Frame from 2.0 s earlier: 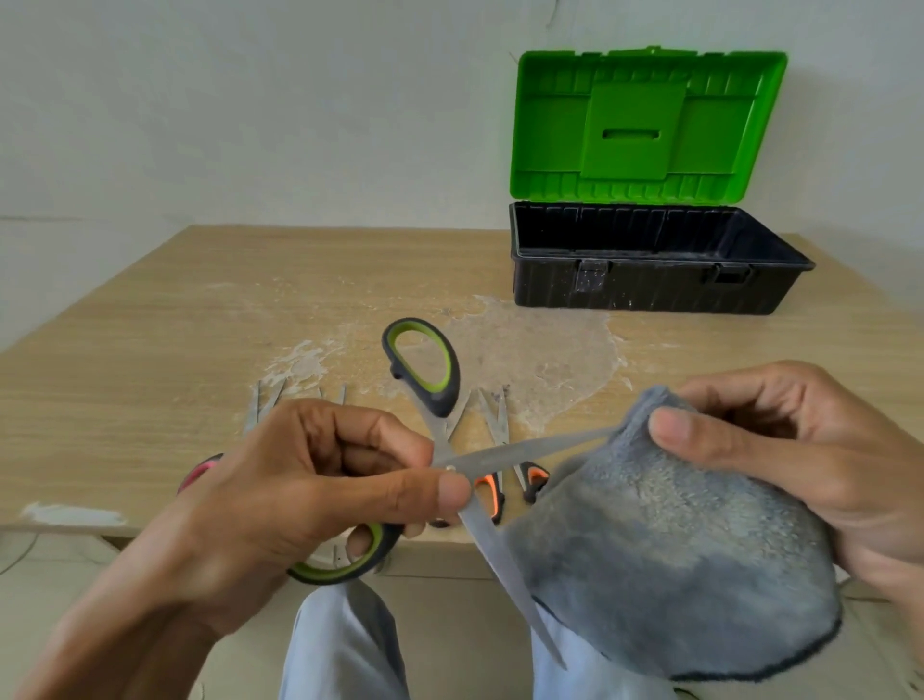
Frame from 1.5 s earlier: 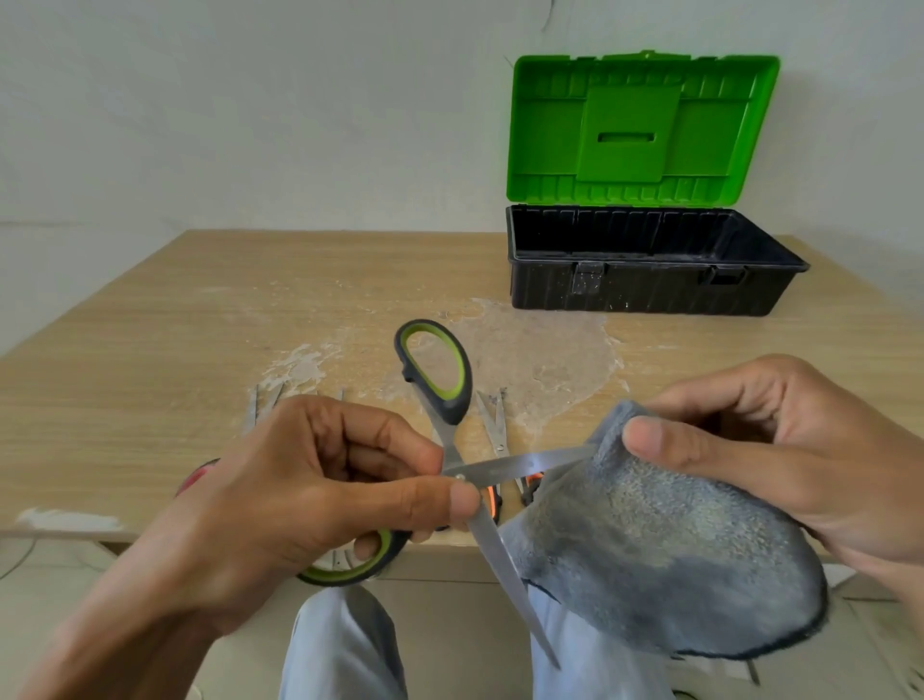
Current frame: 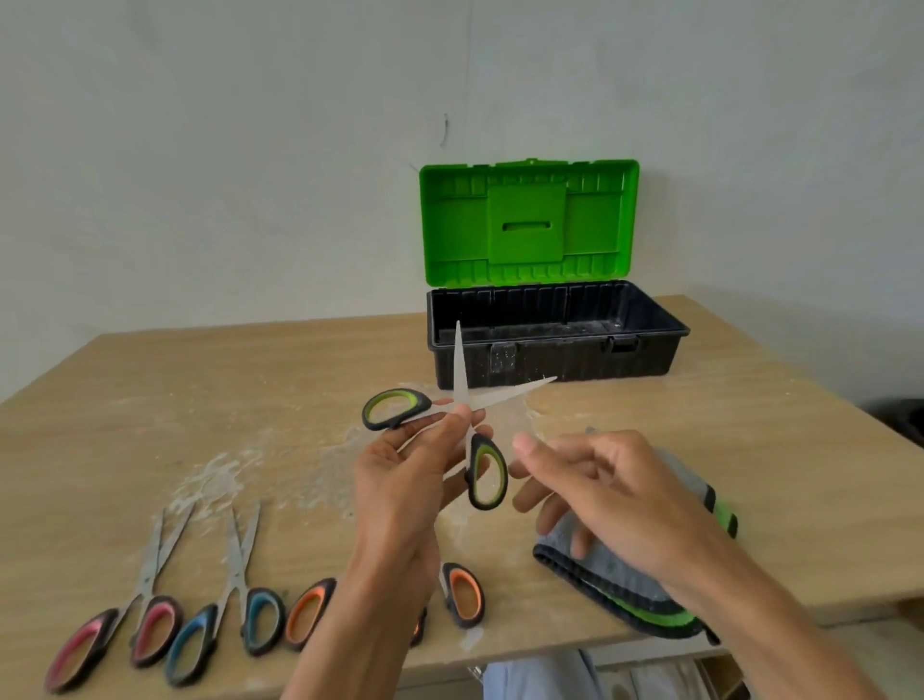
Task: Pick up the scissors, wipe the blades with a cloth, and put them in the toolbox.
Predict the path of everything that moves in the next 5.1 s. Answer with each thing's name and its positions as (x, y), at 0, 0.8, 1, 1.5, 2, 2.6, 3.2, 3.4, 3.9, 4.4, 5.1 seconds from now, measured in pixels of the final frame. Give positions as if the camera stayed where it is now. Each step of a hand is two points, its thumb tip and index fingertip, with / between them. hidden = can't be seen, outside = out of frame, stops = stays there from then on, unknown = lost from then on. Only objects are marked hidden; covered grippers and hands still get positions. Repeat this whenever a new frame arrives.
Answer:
green-handled scissors: (462, 411) (513, 335) (530, 325) (584, 292) hidden hidden hidden hidden hidden hidden hidden
orange-handled scissors: (448, 574) (448, 574) (448, 574) (448, 574) (448, 574) (448, 574) (448, 574) (448, 574) (423, 533) (388, 512) (411, 517)
left hand: (466, 410)/(472, 413) (488, 352)/(484, 431) (512, 338)/(508, 411) (525, 288)/(513, 312) (509, 320)/(494, 351) (509, 324)/(495, 347) (448, 451)/(432, 443) (455, 613)/(409, 563) (416, 592)/(405, 545) (328, 547)/(358, 525) (400, 519)/(424, 519)
right hand: (522, 446)/(516, 485) (544, 367)/(536, 368) (557, 348)/(550, 349) (595, 297)/(600, 299) (598, 337)/(626, 330) (587, 296)/(598, 304) (480, 480)/(476, 479) (433, 578)/(456, 573) (446, 586)/(458, 559) (438, 576)/(423, 559) (491, 567)/(478, 578)

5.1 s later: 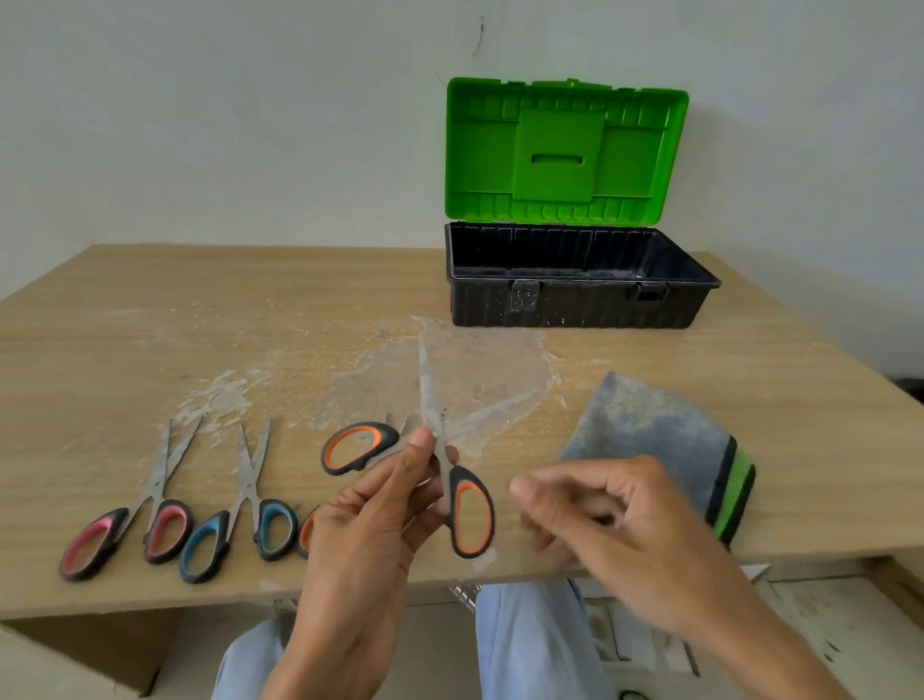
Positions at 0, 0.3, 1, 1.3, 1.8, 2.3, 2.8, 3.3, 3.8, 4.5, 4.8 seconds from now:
orange-handled scissors: (435, 440) (388, 443) (408, 429) (393, 424) (378, 428) (340, 418) (274, 417) (331, 452) (352, 454) (353, 469) (349, 467)
gray cloth with green trim: (657, 455) (657, 455) (657, 459) (635, 483) (577, 504) (608, 463) (603, 404) (554, 495) (477, 584) (500, 566) (511, 573)
left hand: (428, 439)/(450, 443) (394, 446)/(415, 450) (422, 435)/(436, 445) (403, 434)/(420, 442) (386, 431)/(405, 443) (341, 426)/(365, 433) (268, 421)/(294, 438) (328, 459)/(346, 475) (364, 475)/(365, 479) (354, 495)/(373, 504) (350, 491)/(368, 500)
right hand: (526, 490)/(505, 503) (576, 420)/(616, 392) (611, 449)/(606, 445) (595, 375)/(609, 414) (493, 416)/(561, 423) (559, 363)/(528, 375) (575, 316)/(583, 339) (505, 382)/(512, 417) (363, 524)/(379, 505) (419, 459)/(391, 483) (435, 448)/(409, 491)

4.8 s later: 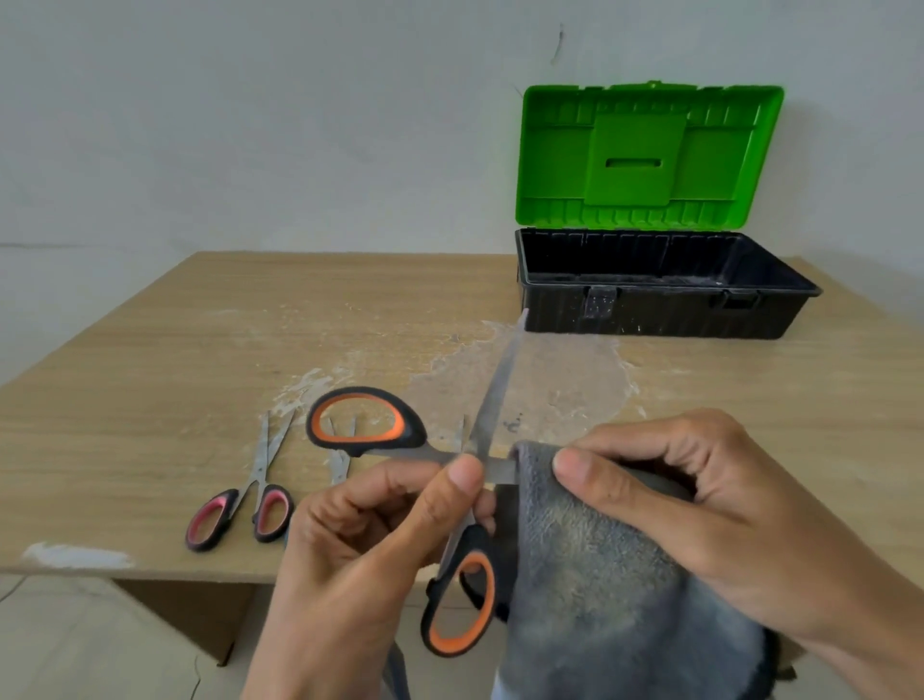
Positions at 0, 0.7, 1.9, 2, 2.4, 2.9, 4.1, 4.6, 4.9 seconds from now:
orange-handled scissors: (466, 466) (495, 483) (458, 481) (456, 485) (463, 485) (454, 489) (470, 496) (462, 498) (472, 500)
gray cloth with green trim: (628, 585) (623, 607) (594, 571) (621, 596) (568, 566) (598, 594) (580, 598) (580, 607) (583, 613)
left hand: (487, 489)/(487, 499) (551, 508)/(515, 532) (472, 499)/(470, 523) (472, 503)/(465, 528) (481, 502)/(473, 529) (473, 505)/(465, 537) (485, 514)/(479, 547) (479, 515)/(469, 547) (486, 519)/(475, 554)
right hand: (566, 452)/(528, 493) (545, 480)/(519, 514) (579, 500)/(535, 489) (578, 479)/(547, 479) (545, 507)/(505, 521) (569, 505)/(525, 525) (543, 513)/(531, 552) (541, 509)/(508, 547) (541, 525)/(513, 562)

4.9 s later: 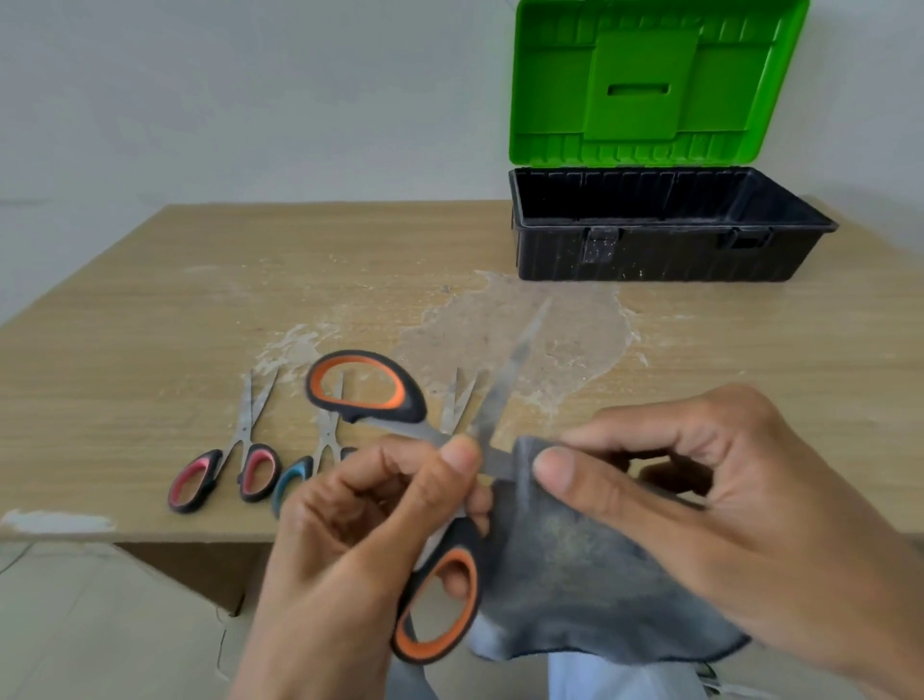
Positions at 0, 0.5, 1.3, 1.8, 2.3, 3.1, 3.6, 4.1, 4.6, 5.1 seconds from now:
orange-handled scissors: (465, 449) (440, 447) (402, 434) (420, 433) (466, 434) (491, 431) (463, 423) (441, 424) (480, 441) (477, 446)
gray cloth with green trim: (592, 566) (608, 580) (650, 544) (649, 539) (603, 541) (638, 573) (623, 569) (655, 580) (647, 564) (638, 599)
left hand: (481, 468)/(471, 506) (461, 469)/(450, 504) (436, 454)/(414, 479) (437, 439)/(426, 475) (491, 431)/(468, 476) (539, 433)/(500, 480) (491, 424)/(472, 478) (449, 427)/(449, 487) (510, 446)/(486, 502) (504, 465)/(489, 508)
right hand: (544, 472)/(513, 514) (566, 462)/(526, 496) (665, 432)/(615, 445) (643, 428)/(595, 438) (613, 451)/(561, 464) (581, 458)/(548, 472) (595, 447)/(551, 480) (637, 445)/(595, 484) (611, 446)/(577, 487) (591, 478)/(552, 515)

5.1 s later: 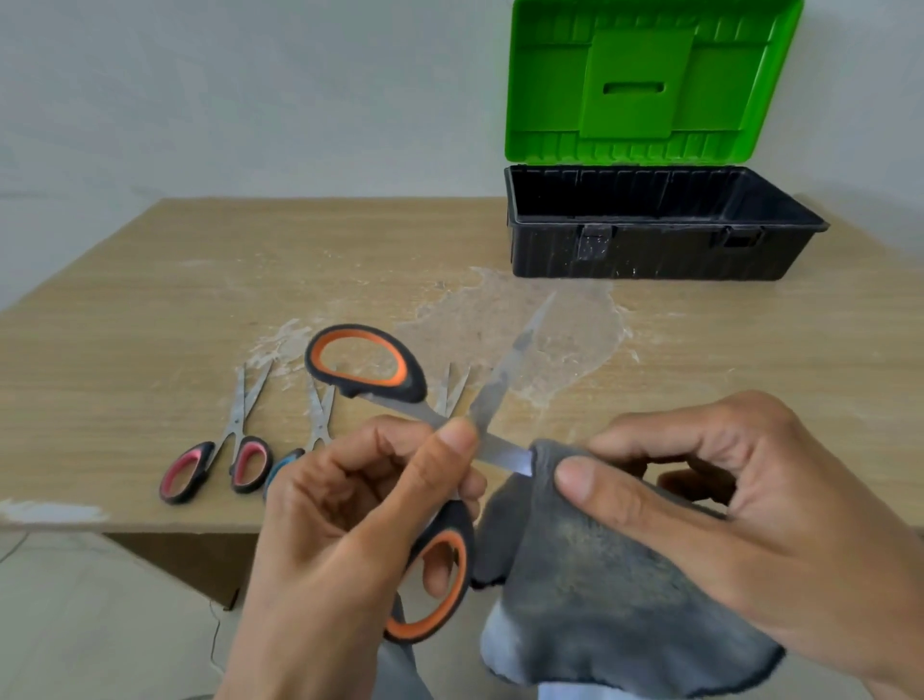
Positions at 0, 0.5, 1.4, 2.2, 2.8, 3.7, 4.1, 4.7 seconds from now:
orange-handled scissors: (462, 434) (439, 433) (458, 426) (424, 441) (453, 466) (465, 474) (460, 479) (464, 464)
gray cloth with green trim: (614, 580) (640, 592) (598, 561) (651, 489) (683, 473) (703, 468) (669, 441) (699, 463)
left hand: (488, 452)/(474, 495) (453, 440)/(443, 488) (493, 423)/(472, 479) (429, 454)/(436, 469) (467, 502)/(484, 479) (484, 497)/(504, 487) (478, 500)/(493, 481) (497, 474)/(503, 473)
right hand: (570, 464)/(535, 501) (611, 457)/(577, 508) (585, 444)/(564, 503) (737, 421)/(671, 421) (730, 381)/(686, 370) (674, 346)/(629, 337) (659, 307)/(605, 331) (600, 345)/(572, 381)

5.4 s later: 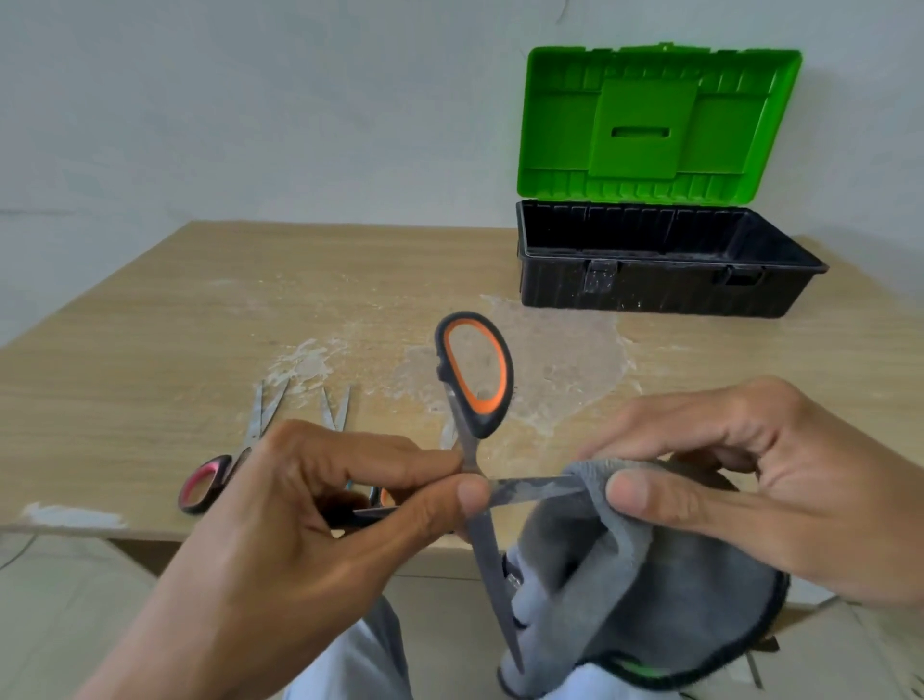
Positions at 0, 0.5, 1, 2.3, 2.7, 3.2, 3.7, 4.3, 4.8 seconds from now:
orange-handled scissors: (475, 489) (458, 495) (446, 499) (477, 482) (477, 490) (483, 522) (494, 520) (504, 533) (495, 531)
gray cloth with green trim: (647, 574) (657, 556) (637, 609) (641, 587) (606, 560) (600, 618) (611, 617) (603, 628) (591, 620)
left hand: (488, 502)/(515, 507) (487, 502)/(500, 498) (463, 508)/(477, 516) (518, 550)/(515, 472) (521, 546)/(503, 498) (517, 582)/(486, 534) (524, 567)/(494, 519) (532, 589)/(502, 536) (523, 587)/(490, 531)
right hand: (616, 476)/(569, 482) (624, 433)/(575, 435) (582, 503)/(512, 462) (574, 448)/(535, 476) (563, 473)/(528, 481) (536, 504)/(527, 549) (547, 503)/(539, 539) (535, 533)/(498, 533) (547, 528)/(506, 538)

